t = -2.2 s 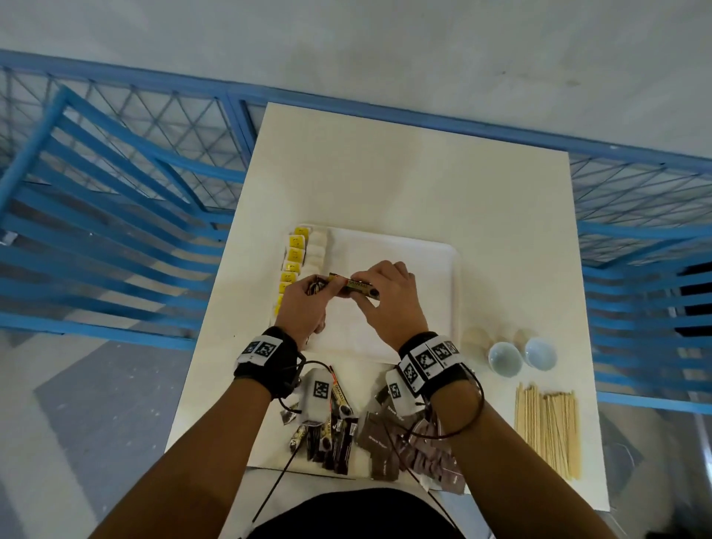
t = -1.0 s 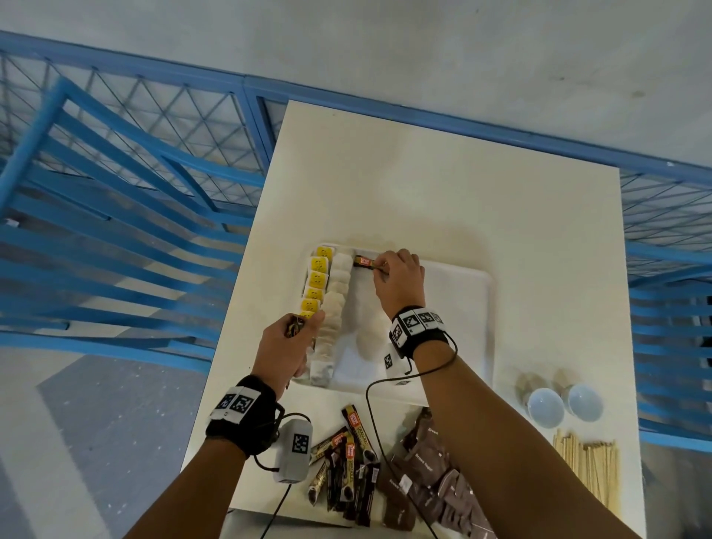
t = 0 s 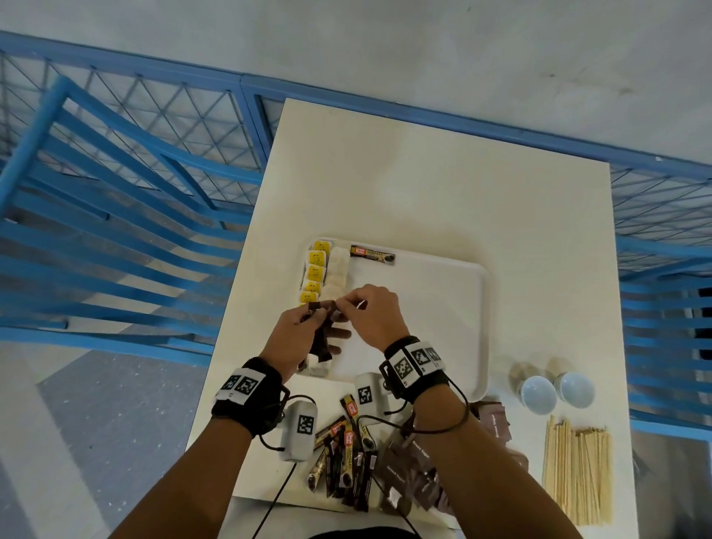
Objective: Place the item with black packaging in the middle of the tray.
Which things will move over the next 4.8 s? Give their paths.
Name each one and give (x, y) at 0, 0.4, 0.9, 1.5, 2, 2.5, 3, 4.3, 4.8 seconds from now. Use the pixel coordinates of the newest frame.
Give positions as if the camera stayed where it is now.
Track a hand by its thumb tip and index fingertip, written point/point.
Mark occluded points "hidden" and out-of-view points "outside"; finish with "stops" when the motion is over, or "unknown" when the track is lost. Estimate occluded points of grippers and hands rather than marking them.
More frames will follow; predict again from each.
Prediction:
black coffee stick sachet: (324, 323) (343, 307) (350, 305) (355, 322) (355, 308) (365, 290) (367, 275) (369, 264) (369, 264)
black coffee stick sachet: hidden hidden hidden hidden hidden hidden hidden (312, 314) (325, 308)
left hand: (323, 310)/(341, 307) (333, 308)/(335, 316) (335, 309)/(332, 308) (340, 306)/(337, 305) (331, 310)/(332, 310) (324, 305)/(325, 307) (317, 310)/(317, 316) (334, 315)/(318, 313) (321, 310)/(321, 307)
right hand: (340, 297)/(340, 305) (353, 284)/(354, 295) (362, 297)/(359, 293) (345, 307)/(342, 291) (355, 306)/(356, 293) (365, 295)/(367, 283) (370, 283)/(372, 268) (322, 287)/(333, 305) (344, 293)/(343, 287)

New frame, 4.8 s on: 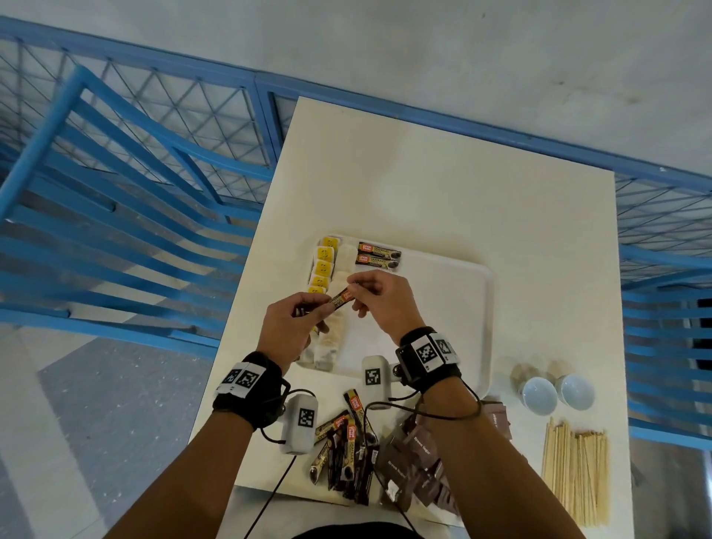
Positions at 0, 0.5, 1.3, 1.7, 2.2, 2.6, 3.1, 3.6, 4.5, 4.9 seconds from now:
black coffee stick sachet: (334, 301) (336, 291) (359, 286) (371, 284) (370, 283) (374, 271) stops
black coffee stick sachet: hidden hidden hidden hidden hidden (302, 346) (325, 328) (333, 318) (366, 293) (371, 292)
left hand: (330, 304)/(329, 300) (324, 299)/(330, 305) (318, 297)/(324, 306) (312, 304)/(319, 311) (314, 307)/(320, 311) (306, 323)/(320, 317) (333, 314)/(324, 301) (330, 308)/(329, 305) (322, 305)/(323, 307) (316, 311)/(318, 311)
right hand: (352, 288)/(351, 283) (342, 292)/(336, 287) (358, 293)/(360, 280) (377, 290)/(377, 285) (379, 288)/(376, 287) (381, 279)/(378, 278) (345, 293)/(345, 293) (336, 300)/(339, 297) (369, 301)/(371, 289) (375, 301)/(377, 284)

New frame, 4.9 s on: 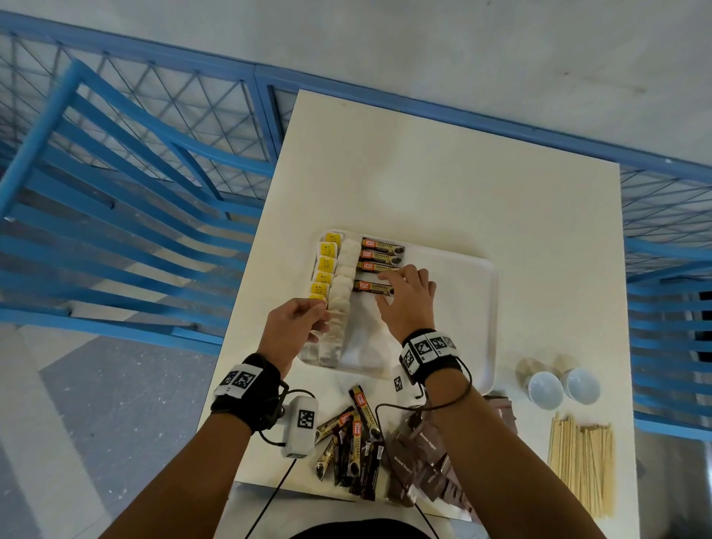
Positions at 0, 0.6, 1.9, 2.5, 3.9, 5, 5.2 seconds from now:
black coffee stick sachet: hidden hidden (373, 400) (367, 398) (369, 319) stops
left hand: (320, 308)/(322, 308) (314, 319)/(320, 316) (335, 401)/(334, 387) (336, 408)/(338, 385) (341, 299)/(346, 314) (350, 296)/(345, 314) (345, 295)/(339, 313)
right hand: (379, 297)/(381, 280) (378, 286)/(379, 280) (363, 406)/(372, 383) (365, 407)/(369, 387) (357, 323)/(371, 306) (364, 323)/(368, 308) (367, 321)/(365, 306)

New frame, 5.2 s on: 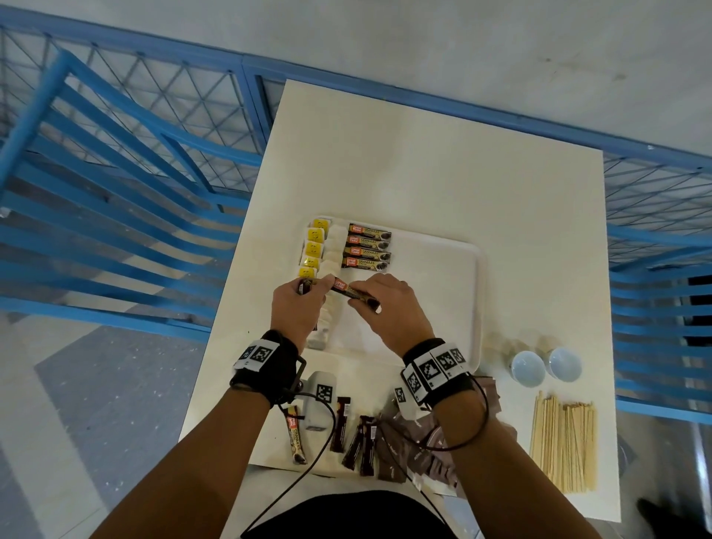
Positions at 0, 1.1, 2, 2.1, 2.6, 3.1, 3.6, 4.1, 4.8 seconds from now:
black coffee stick sachet: (355, 293) (359, 276) stops
black coffee stick sachet: hidden hidden (328, 296) (329, 294) (360, 289) stops
black coffee stick sachet: hidden hidden hidden hidden hidden hidden hidden (309, 314) (328, 310)
left hand: (330, 277)/(324, 294) (314, 292)/(316, 300) (317, 283)/(315, 288) (317, 284)/(313, 287) (315, 285)/(316, 292) (316, 289)/(316, 297) (314, 306)/(322, 298) (319, 293)/(325, 290) (323, 305)/(320, 306)
right hand: (351, 301)/(350, 287) (363, 284)/(362, 279) (336, 291)/(332, 293) (339, 288)/(335, 288) (365, 297)/(368, 285) (362, 295)/(365, 284) (361, 291)/(362, 286) (313, 316)/(320, 315) (339, 308)/(337, 302)

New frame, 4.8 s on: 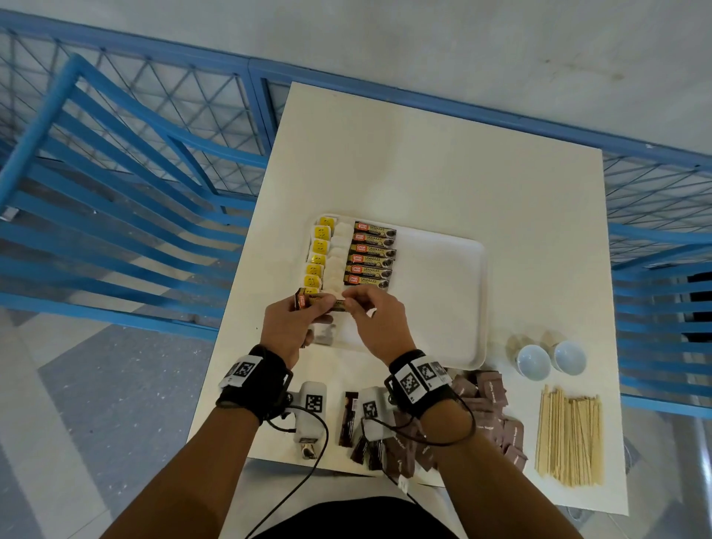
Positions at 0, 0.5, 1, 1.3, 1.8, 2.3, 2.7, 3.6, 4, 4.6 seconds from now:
black coffee stick sachet: (337, 303) (364, 300) (362, 295) stops
black coffee stick sachet: (303, 300) (300, 316) (298, 331) (299, 331) (319, 325) (323, 315) (329, 305) (363, 309) stops
left hand: (331, 299)/(328, 300) (314, 302)/(321, 309) (300, 313)/(318, 309) (303, 311)/(320, 308) (328, 312)/(330, 304) (321, 303)/(320, 300) (318, 306)/(317, 304) (312, 318)/(316, 320) (308, 319)/(313, 320) (308, 333)/(314, 335)
right hand: (347, 302)/(345, 296) (367, 306)/(369, 295) (367, 303)/(368, 294) (367, 299)/(368, 290) (346, 296)/(344, 291) (330, 304)/(335, 295) (334, 313)/(334, 303) (366, 315)/(367, 309) (364, 310)/(365, 306) (367, 320)/(365, 315)

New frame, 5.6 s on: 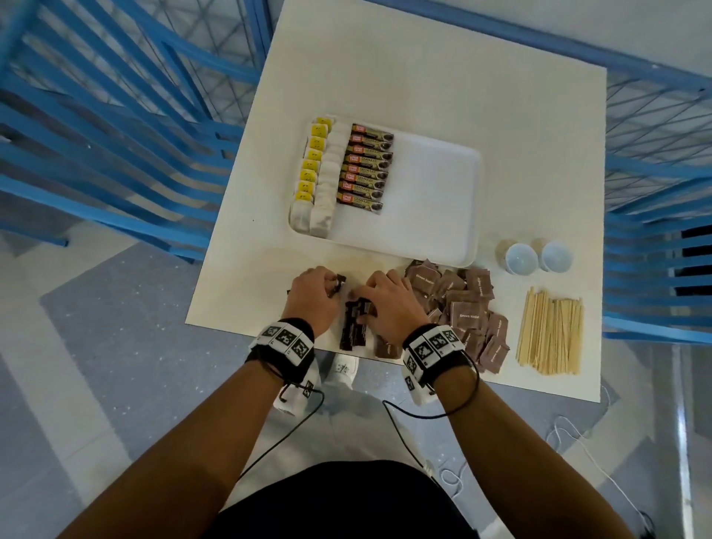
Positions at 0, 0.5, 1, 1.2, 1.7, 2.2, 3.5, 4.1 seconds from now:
black coffee stick sachet: (348, 326) (348, 326) (348, 326) (348, 326) (328, 313) (345, 255) (363, 220) (354, 223)
black coffee stick sachet: (333, 284) (296, 314) (295, 282) (313, 274) (278, 293) (296, 247) (301, 188) (281, 198)
black coffee stick sachet: (360, 322) (355, 312) (355, 285) (339, 286) (295, 288) (303, 250) (310, 182) (290, 190)
left hand: (338, 294)/(334, 283) (278, 292)/(272, 287) (296, 288)/(290, 286) (326, 272)/(327, 286) (289, 287)/(296, 303) (300, 262)/(311, 259) (326, 185)/(325, 203) (307, 194)/(294, 218)
right hand: (357, 316)/(352, 292) (356, 298)/(356, 280) (367, 270)/(366, 256) (352, 272)/(355, 256) (318, 313)/(334, 298) (347, 257)/(341, 249) (362, 215)/(368, 208) (356, 222)/(359, 212)

